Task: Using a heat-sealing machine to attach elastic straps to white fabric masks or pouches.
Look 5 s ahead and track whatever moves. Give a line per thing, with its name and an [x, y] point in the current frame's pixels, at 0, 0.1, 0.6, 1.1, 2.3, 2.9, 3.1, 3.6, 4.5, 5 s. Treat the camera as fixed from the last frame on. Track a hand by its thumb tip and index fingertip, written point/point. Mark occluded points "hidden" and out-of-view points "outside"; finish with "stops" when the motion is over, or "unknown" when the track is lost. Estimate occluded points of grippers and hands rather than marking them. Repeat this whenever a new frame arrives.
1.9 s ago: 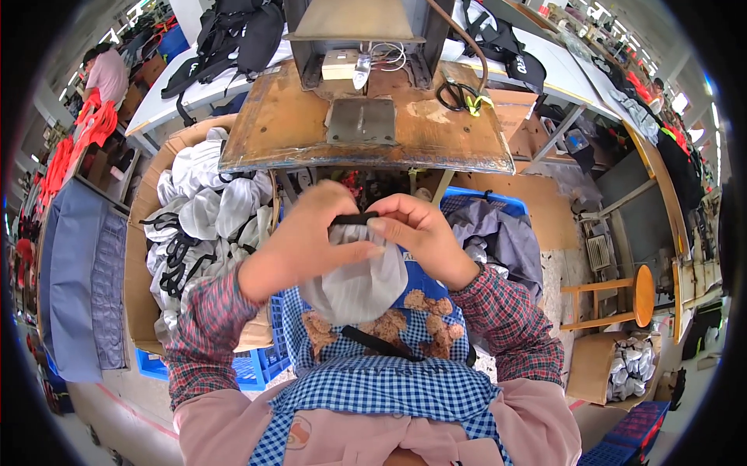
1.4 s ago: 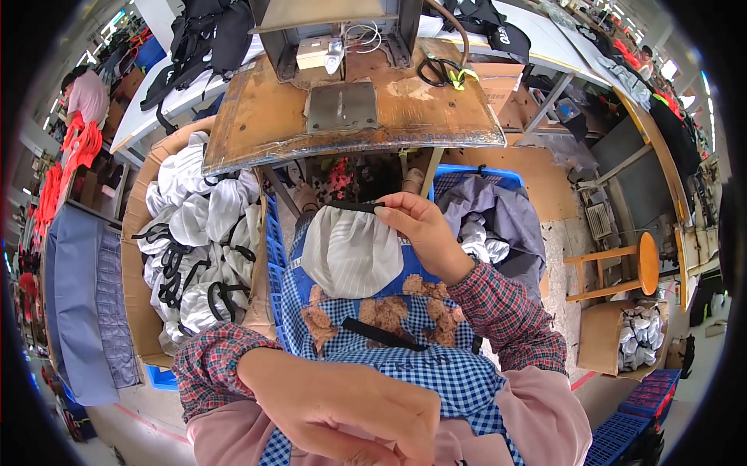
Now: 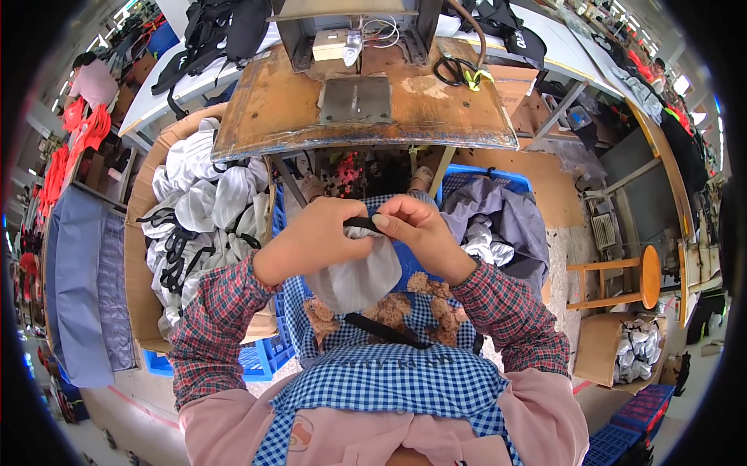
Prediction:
white mesh pouch with black elastic: [355, 270] [352, 271] [335, 271] [325, 210] [311, 120] [314, 115] [312, 115] [312, 115] [312, 156] [308, 152]
left hand: [369, 242]/[357, 225] [364, 246]/[358, 233] [353, 249]/[357, 246] [342, 176]/[350, 174] [327, 93]/[320, 99] [331, 86]/[331, 90] [330, 82]/[329, 91] [328, 82]/[338, 85] [330, 117]/[336, 122] [317, 127]/[328, 120]
right hand: [378, 222]/[375, 219] [378, 227]/[373, 216] [378, 234]/[372, 221] [372, 169]/[373, 161] [356, 80]/[355, 81] [357, 76]/[355, 78] [356, 74]/[354, 77] [361, 71]/[357, 78] [354, 108]/[351, 102] [359, 109]/[365, 108]

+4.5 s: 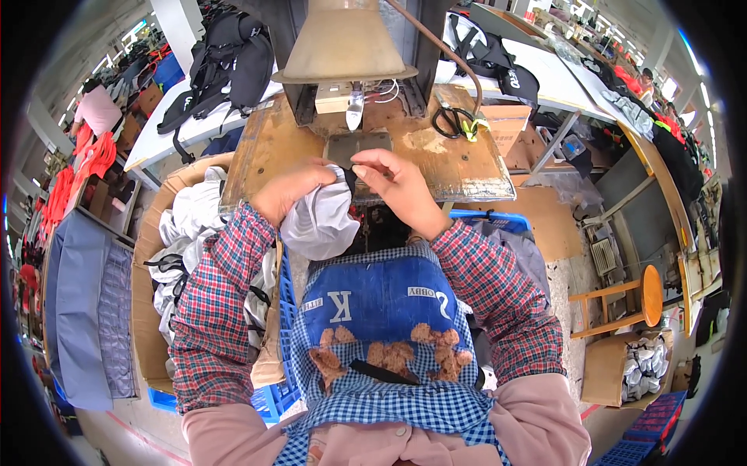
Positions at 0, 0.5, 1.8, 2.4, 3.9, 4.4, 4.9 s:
white mesh pouch with black elastic: [320, 218] [316, 213] [319, 178] [310, 180] [329, 233] [331, 212] [330, 192]
left hand: [336, 179]/[342, 184] [323, 188]/[334, 181] [331, 166]/[341, 158] [322, 164]/[331, 151] [349, 204]/[350, 201] [348, 186]/[349, 184] [339, 150]/[342, 151]
right hand: [359, 171]/[356, 164] [363, 171]/[369, 170] [361, 136]/[360, 145] [374, 127]/[368, 138] [367, 192]/[365, 197] [362, 171]/[362, 174] [361, 140]/[358, 146]

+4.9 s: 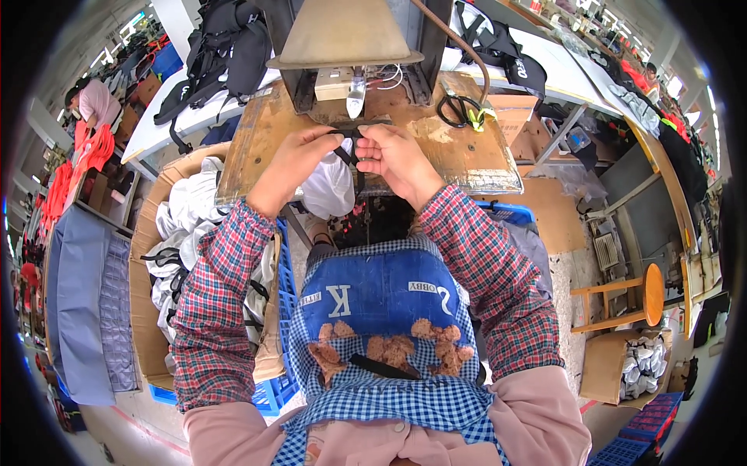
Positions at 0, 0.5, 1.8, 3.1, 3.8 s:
white mesh pouch with black elastic: [329, 182] [335, 172] [348, 169] [503, 256] hidden
left hand: [339, 138]/[342, 138] [340, 128]/[344, 129] [339, 126]/[351, 127] [483, 222]/[490, 197] outside
right hand: [363, 127]/[359, 133] [367, 116]/[361, 123] [368, 112]/[362, 117] [432, 244]/[429, 244] [438, 297]/[436, 291]

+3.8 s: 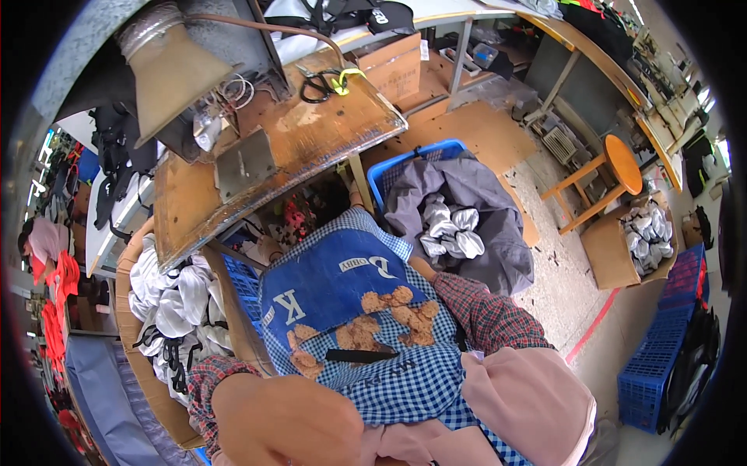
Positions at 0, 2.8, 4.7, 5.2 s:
large gray fabric sack: [465, 221] [465, 221] [456, 229] [456, 235]
right hand: [399, 261]/[395, 257] [441, 223]/[445, 217] [490, 267]/[497, 259] [523, 289]/[525, 285]

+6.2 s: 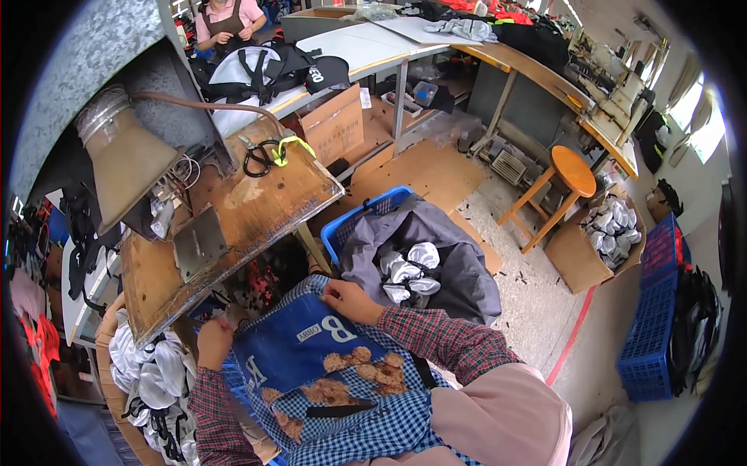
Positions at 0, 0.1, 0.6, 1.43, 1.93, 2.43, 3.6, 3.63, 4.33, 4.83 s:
white mesh pouch with black elastic: hidden hidden [146, 383] [135, 391] [199, 361] [255, 406] [191, 332] [188, 328] [170, 284] [169, 283]
left hand: [229, 325]/[225, 327] [223, 326]/[221, 327] [142, 391]/[142, 393] [130, 397]/[126, 394] [188, 387]/[179, 378] [255, 385]/[230, 361] [185, 296]/[192, 285] [182, 292]/[189, 280] [164, 253]/[173, 246] [164, 253]/[175, 241]
right hand: [324, 299]/[329, 297] [318, 292]/[323, 290] [355, 284]/[352, 276] [303, 300]/[299, 293] [227, 367]/[232, 363] [246, 374]/[234, 366] [199, 272]/[197, 270] [198, 269]/[196, 267] [179, 229]/[178, 228] [179, 227]/[177, 226]

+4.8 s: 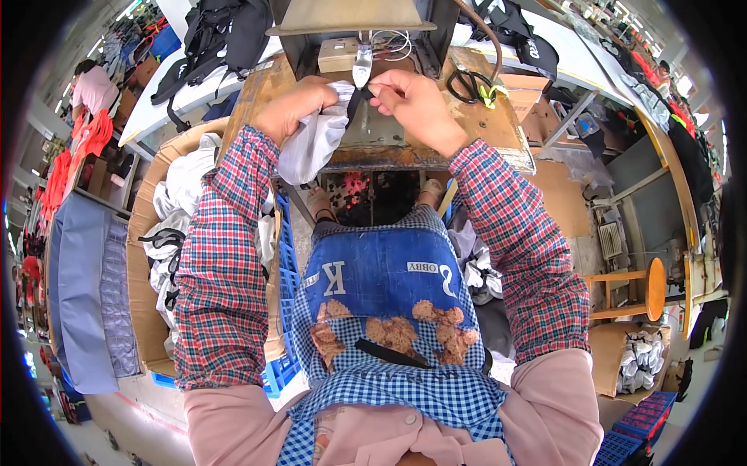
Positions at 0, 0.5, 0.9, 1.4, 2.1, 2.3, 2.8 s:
white mesh pouch with black elastic: [315, 135] [316, 136] [318, 142] [341, 195] [339, 244] [325, 221] [329, 162]
left hand: [336, 104]/[350, 100] [334, 104]/[349, 93] [334, 116]/[352, 102] [346, 177]/[350, 143] [353, 180]/[355, 188] [355, 171]/[354, 172] [342, 109]/[347, 108]
right hand: [377, 91]/[371, 89] [379, 87]/[373, 87] [378, 93]/[372, 95] [367, 160]/[359, 166] [377, 176]/[372, 186] [378, 160]/[373, 169] [369, 103]/[365, 111]

